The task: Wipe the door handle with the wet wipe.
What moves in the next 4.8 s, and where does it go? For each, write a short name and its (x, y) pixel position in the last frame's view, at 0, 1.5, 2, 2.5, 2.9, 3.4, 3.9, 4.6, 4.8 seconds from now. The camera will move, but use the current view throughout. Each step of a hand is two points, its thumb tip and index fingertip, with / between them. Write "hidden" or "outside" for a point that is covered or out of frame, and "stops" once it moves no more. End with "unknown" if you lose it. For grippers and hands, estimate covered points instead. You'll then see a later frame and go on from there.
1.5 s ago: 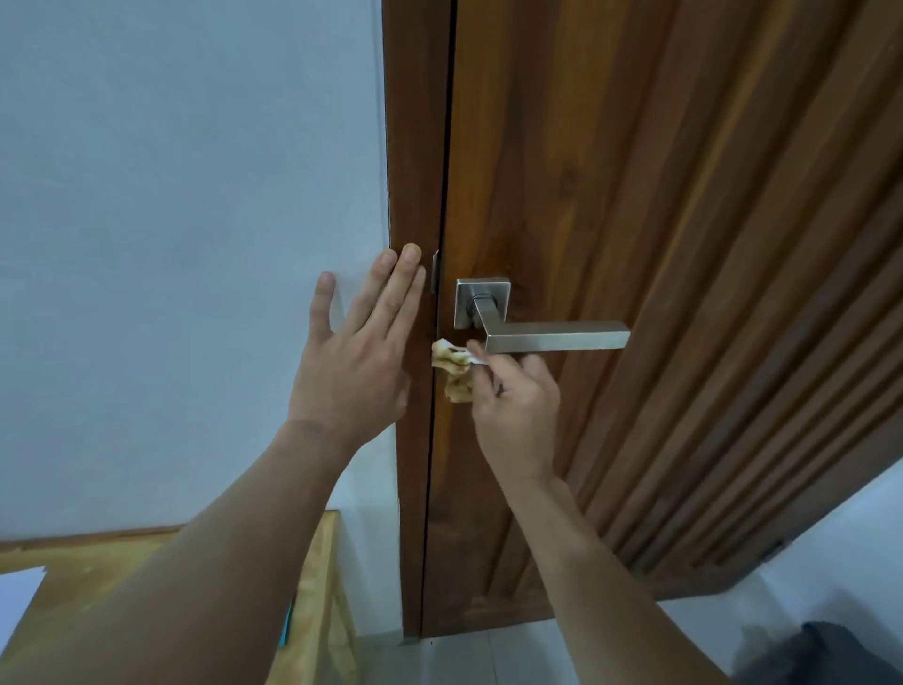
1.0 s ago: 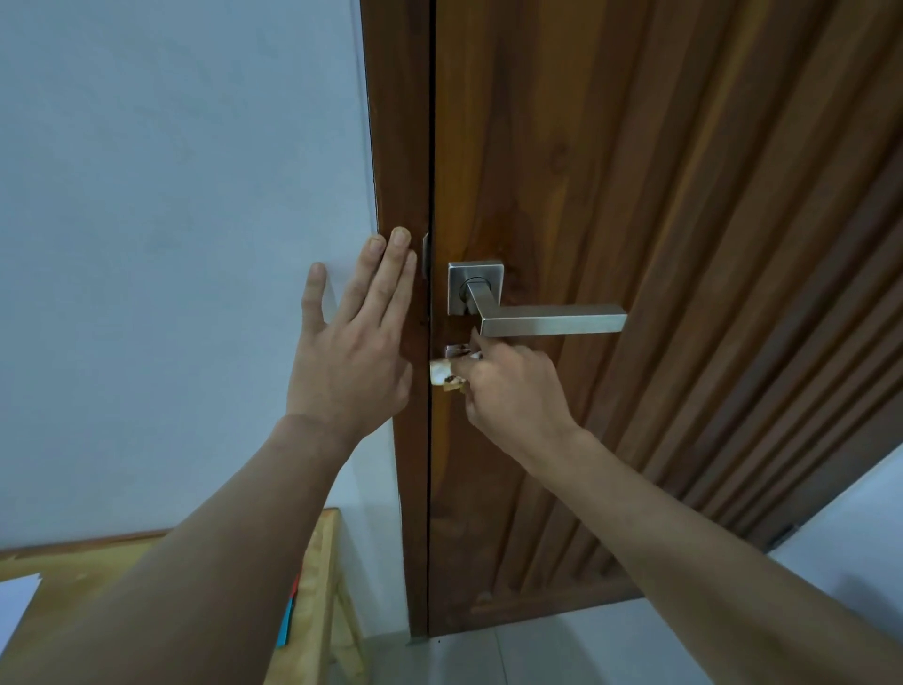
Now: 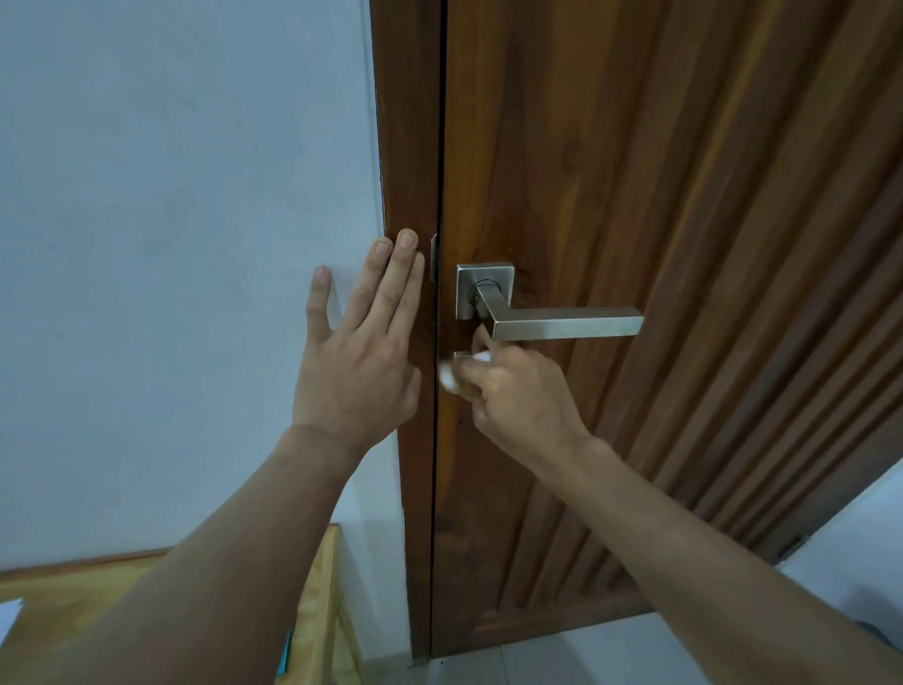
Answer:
stained wet wipe: (456, 374) hidden hidden (470, 353) (476, 273) (463, 334) (431, 341) (583, 239) (563, 265)
left hand: (400, 354)/(408, 253) (417, 340)/(405, 254) (392, 349)/(406, 256) (419, 347)/(407, 258) (421, 346)/(406, 257) (426, 343)/(407, 259) (438, 343)/(428, 265) (425, 343)/(409, 253) (426, 332)/(414, 240)

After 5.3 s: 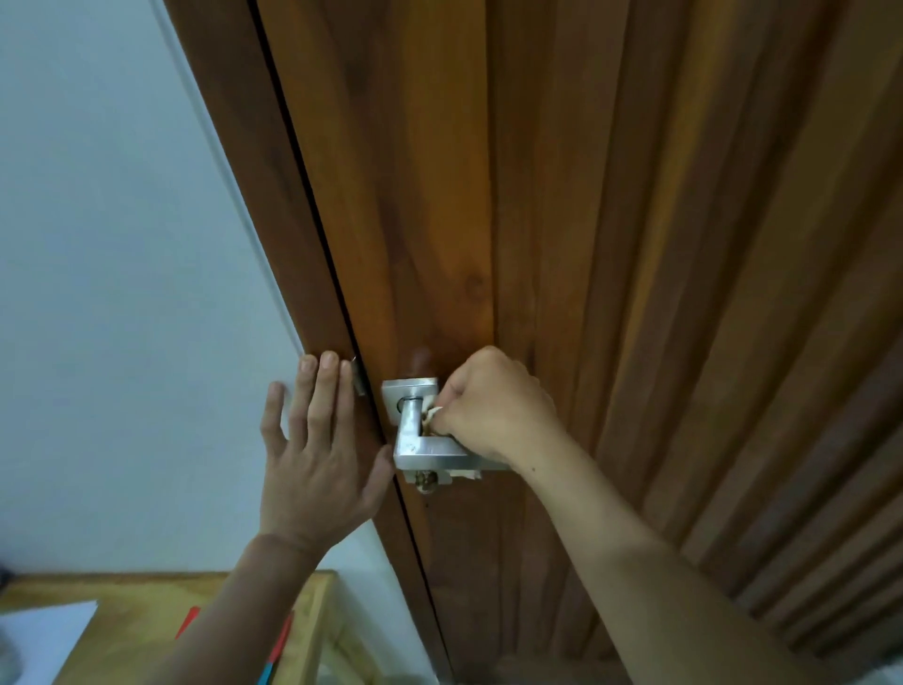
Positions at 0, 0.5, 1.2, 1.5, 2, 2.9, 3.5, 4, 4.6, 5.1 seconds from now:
stained wet wipe: (436, 421) (446, 400) (401, 479) (380, 517) (372, 447) (383, 399) (405, 518) (381, 507) (354, 495) (558, 520)
left hand: (387, 438)/(335, 361) (386, 435)/(341, 358) (351, 439)/(328, 375) (340, 439)/(324, 375) (343, 439)/(331, 376) (365, 454)/(326, 376) (404, 459)/(337, 378) stops
right hand: (440, 411)/(436, 412) (454, 363)/(425, 367) (354, 429)/(333, 451) (359, 454)/(354, 505) (356, 420)/(365, 426) (390, 386)/(364, 383) (385, 462)/(380, 505) unknown

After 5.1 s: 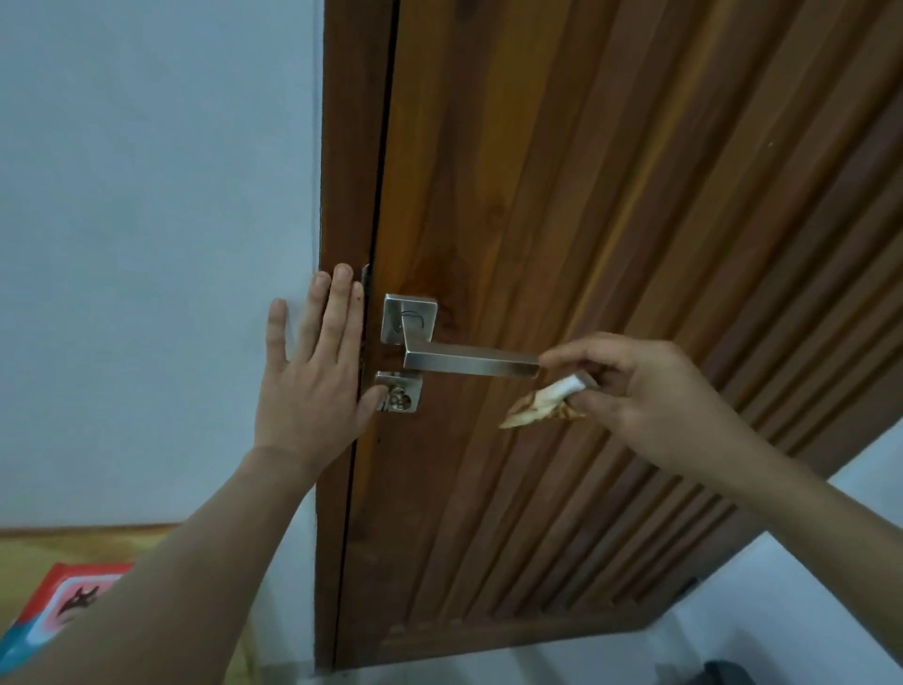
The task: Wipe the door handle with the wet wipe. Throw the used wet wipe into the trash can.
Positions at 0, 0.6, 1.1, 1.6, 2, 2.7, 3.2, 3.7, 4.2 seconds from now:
stained wet wipe: (547, 404) (551, 375) (676, 343) outside outside outside outside outside outside
left hand: (386, 375)/(348, 284) (563, 344)/(546, 334) (638, 280)/(658, 300) outside outside outside outside outside outside
right hand: (566, 396)/(538, 366) (553, 344)/(555, 307) (732, 283)/(693, 293) outside outside outside outside outside outside

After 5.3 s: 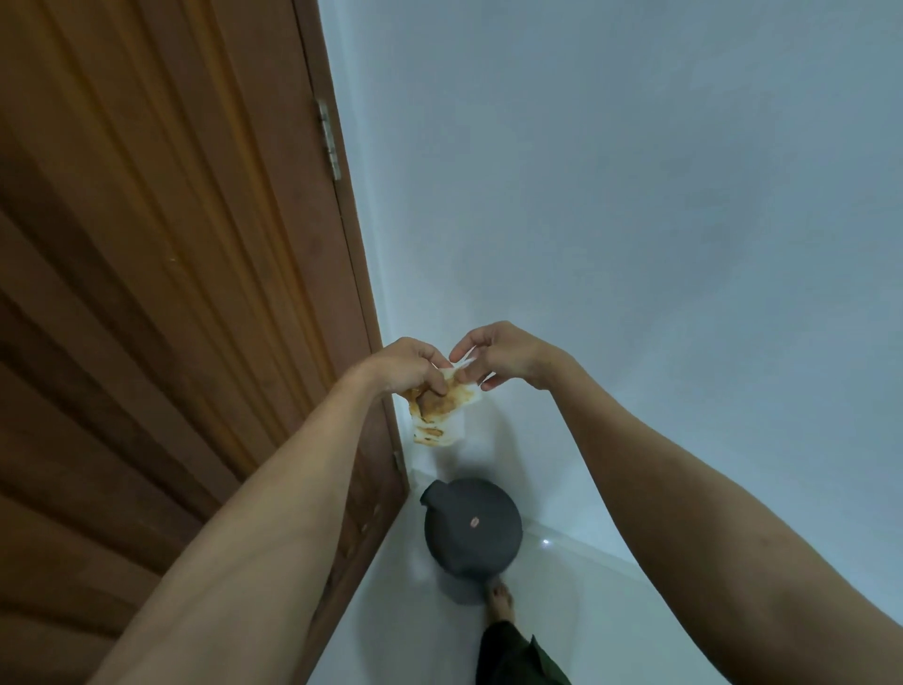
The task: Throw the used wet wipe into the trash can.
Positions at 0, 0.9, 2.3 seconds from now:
stained wet wipe: (433, 415) (448, 503) hidden
small torn piece of wet wipe: (457, 391) (491, 483) hidden
left hand: (443, 392)/(451, 380) (445, 484)/(442, 469) (457, 510)/(430, 520)
right hand: (465, 378)/(454, 366) (503, 477)/(507, 480) (489, 506)/(497, 496)

